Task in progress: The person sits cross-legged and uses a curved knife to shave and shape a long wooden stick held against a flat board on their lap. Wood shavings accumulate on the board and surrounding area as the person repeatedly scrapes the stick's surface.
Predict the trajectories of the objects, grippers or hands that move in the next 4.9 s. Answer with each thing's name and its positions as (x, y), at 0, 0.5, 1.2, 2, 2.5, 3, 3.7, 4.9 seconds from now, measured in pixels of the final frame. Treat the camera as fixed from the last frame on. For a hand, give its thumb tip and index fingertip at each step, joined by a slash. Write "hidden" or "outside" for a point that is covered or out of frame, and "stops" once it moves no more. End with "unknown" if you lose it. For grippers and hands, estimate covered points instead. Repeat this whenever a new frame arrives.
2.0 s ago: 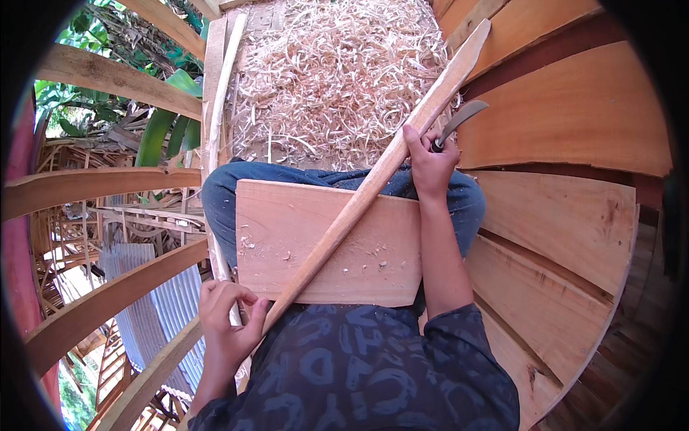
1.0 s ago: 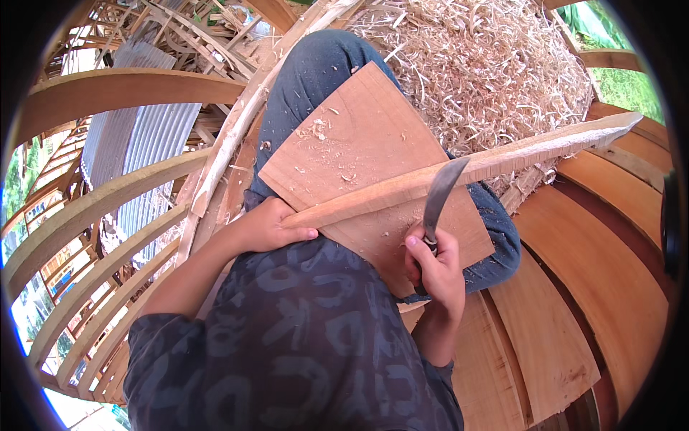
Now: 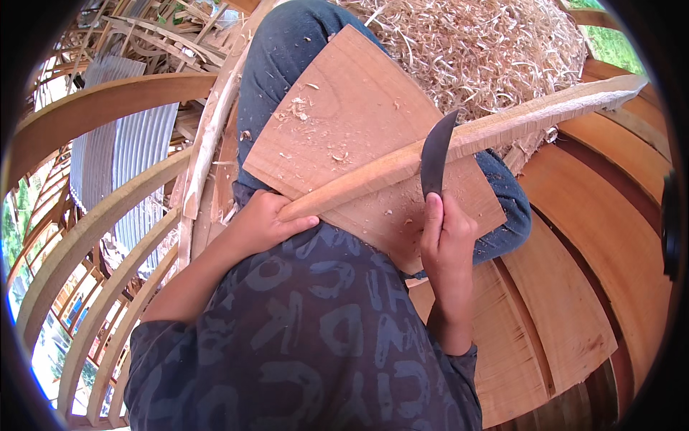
long wooden stick: (418, 157) (409, 160) (437, 145) (431, 159) (441, 160) (442, 160) (430, 157) (429, 164)
curved knife: (432, 176) (423, 180) (345, 211) (395, 204) (377, 211) (408, 203) (392, 196) (389, 200)
left hand: (314, 223)/(295, 219) (314, 220)/(298, 214) (313, 222)/(299, 212) (322, 243)/(296, 256) (336, 238)/(314, 249) (330, 239)/(307, 245) (325, 235)/(308, 242) (331, 238)/(317, 236)
right hand: (433, 196)/(434, 213) (422, 199)/(425, 219) (361, 232)/(371, 243) (393, 222)/(412, 223) (376, 229)/(404, 247) (404, 220)/(431, 243) (384, 217)/(413, 240) (382, 220)/(413, 242)

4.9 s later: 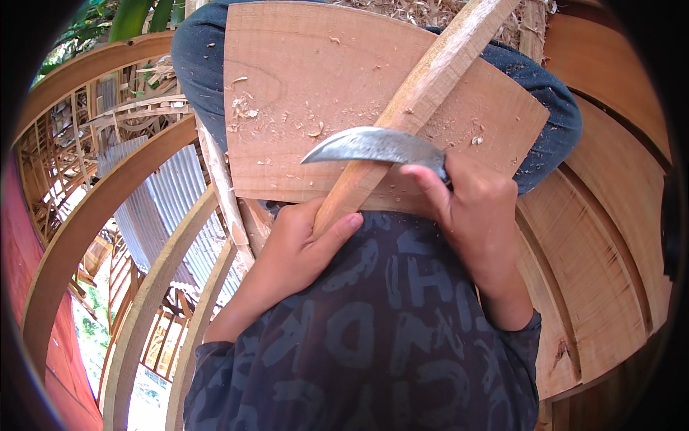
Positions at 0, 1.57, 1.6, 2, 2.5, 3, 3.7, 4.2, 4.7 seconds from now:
long wooden stick: (428, 84) (435, 86) (430, 87) (429, 82) (422, 96) (446, 75) (440, 85) (419, 91) (432, 85)
curved knife: (398, 148) (397, 144) (385, 154) (406, 113) (484, 45) (430, 95) (495, 36) (544, 126) (444, 143)
left hand: (354, 218)/(344, 219) (358, 220)/(346, 222) (358, 221)/(345, 223) (355, 220)/(345, 221) (355, 221)/(345, 221) (357, 221)/(343, 217) (343, 214)/(337, 230) (357, 223)/(342, 202) (361, 226)/(339, 187)
right hand: (399, 176)/(451, 185) (405, 162)/(454, 174) (391, 174)/(444, 182) (412, 145)/(460, 155) (475, 75)/(499, 105) (438, 126)/(481, 142) (508, 65)/(522, 104) (516, 128)/(514, 166) (430, 173)/(476, 185)

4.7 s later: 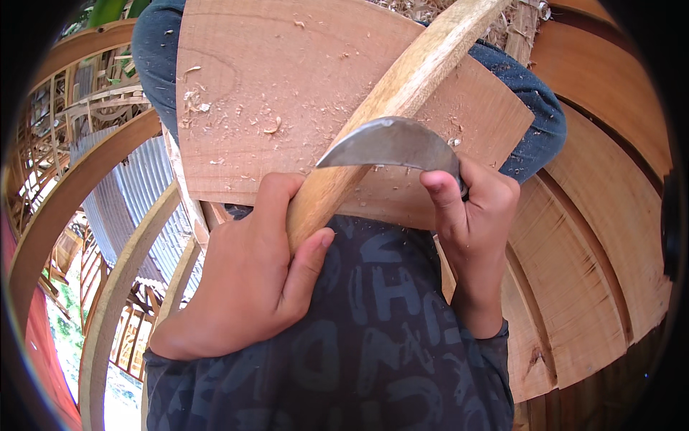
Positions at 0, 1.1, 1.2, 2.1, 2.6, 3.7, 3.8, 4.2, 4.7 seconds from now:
long wooden stick: (409, 81) (390, 93) (386, 103) (381, 115) (379, 111) (390, 77) (379, 98) (369, 101) (367, 101)
curved knife: (418, 145) (433, 130) (468, 90) (562, 117) (541, 92) (404, 111) (499, 54) (441, 85) (422, 74)
left hand: (321, 235)/(298, 191) (314, 233)/(297, 181) (313, 238)/(294, 186) (311, 264)/(282, 216) (309, 255)/(285, 208) (302, 267)/(291, 224) (304, 278)/(290, 231) (295, 282)/(301, 225) (294, 271)/(300, 220)
right hand: (401, 178)/(450, 192) (411, 152)/(476, 172) (461, 112)/(500, 157) (546, 140)/(534, 176) (537, 114)/(537, 160) (395, 140)/(454, 159) (504, 76)/(508, 127) (430, 107)/(471, 150) (418, 101)/(463, 146)

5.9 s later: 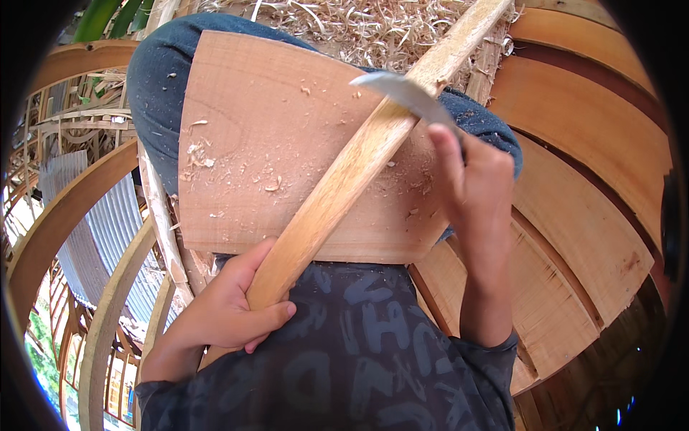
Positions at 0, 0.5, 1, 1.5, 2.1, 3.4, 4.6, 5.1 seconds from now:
long wooden stick: (388, 129) (394, 118) (377, 130) (392, 129) (381, 162) (386, 139) (392, 140) (395, 134)
curved knife: (425, 106) (396, 148) (366, 165) (440, 111) (408, 147) (375, 165) (457, 77) (493, 51)
left hand: (295, 308)/(301, 261) (284, 318)/(292, 260) (274, 317)/(281, 259) (276, 319)/(288, 268) (281, 320)/(294, 266) (274, 322)/(293, 271) (272, 322)/(292, 267) (274, 320)/(296, 266)
right hand: (419, 127)/(449, 168) (395, 168)/(431, 188) (366, 183)/(430, 198) (427, 135)/(462, 168) (406, 175)/(443, 197) (390, 173)/(435, 185) (460, 102)/(473, 136) (490, 75)/(498, 111)

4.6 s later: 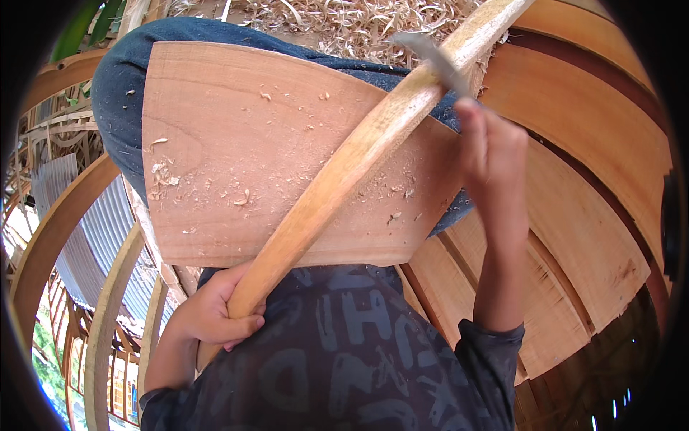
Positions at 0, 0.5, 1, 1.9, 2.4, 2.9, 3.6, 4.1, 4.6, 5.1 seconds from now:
long wooden stick: (377, 137) (380, 130) (391, 129) (362, 88) (362, 83) (404, 73) (417, 74) (431, 71) (421, 72) (421, 72)
curved knife: (447, 71) (487, 44) (411, 98) (388, 106) (374, 157) (432, 105) (460, 120) (470, 113) (422, 141) (456, 116)
left hand: (259, 325)/(277, 269) (261, 323)/(281, 268) (261, 321)/(271, 281) (200, 299)/(202, 280) (206, 281)/(201, 270) (213, 268)/(205, 258) (223, 260)/(214, 245) (223, 257)/(218, 244) (223, 259)/(218, 243) (221, 261)/(213, 248)
right hand: (448, 99)/(463, 134) (483, 70)/(490, 107) (421, 121)/(462, 140) (395, 127)/(433, 134) (411, 189)/(407, 193) (434, 159)/(428, 179) (460, 167)/(452, 186) (468, 157)/(459, 172) (445, 182)/(441, 198) (462, 163)/(455, 179)

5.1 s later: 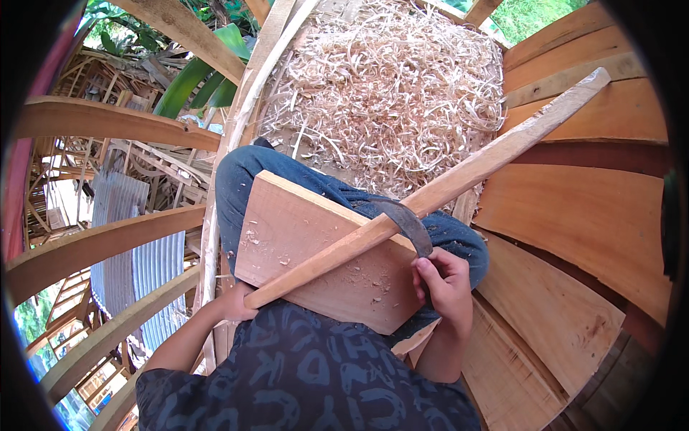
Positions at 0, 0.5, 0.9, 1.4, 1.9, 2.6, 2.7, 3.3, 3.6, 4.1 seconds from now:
long wooden stick: (426, 200) (429, 205) (435, 204) (433, 206) (401, 212) (348, 158) (346, 154) (373, 183) (418, 206) (420, 236)
curved knife: (415, 231) (401, 242) (419, 230) (394, 243) (365, 264) (400, 226) (396, 226) (356, 274) (359, 272) (397, 257)
left hand: (256, 315)/(253, 305) (257, 315)/(258, 304) (259, 315)/(259, 305) (263, 320)/(264, 301) (255, 316)/(254, 303) (242, 311)/(240, 292) (241, 311)/(239, 293) (250, 311)/(247, 298) (252, 315)/(254, 303) (267, 315)/(276, 305)
right hand: (417, 261)/(414, 272) (406, 268)/(402, 281) (416, 266)/(410, 272) (407, 267)/(401, 272) (383, 286)/(381, 292) (404, 258)/(395, 260) (398, 261)/(390, 262) (384, 278)/(382, 283) (393, 279)/(391, 287) (412, 271)/(410, 283)

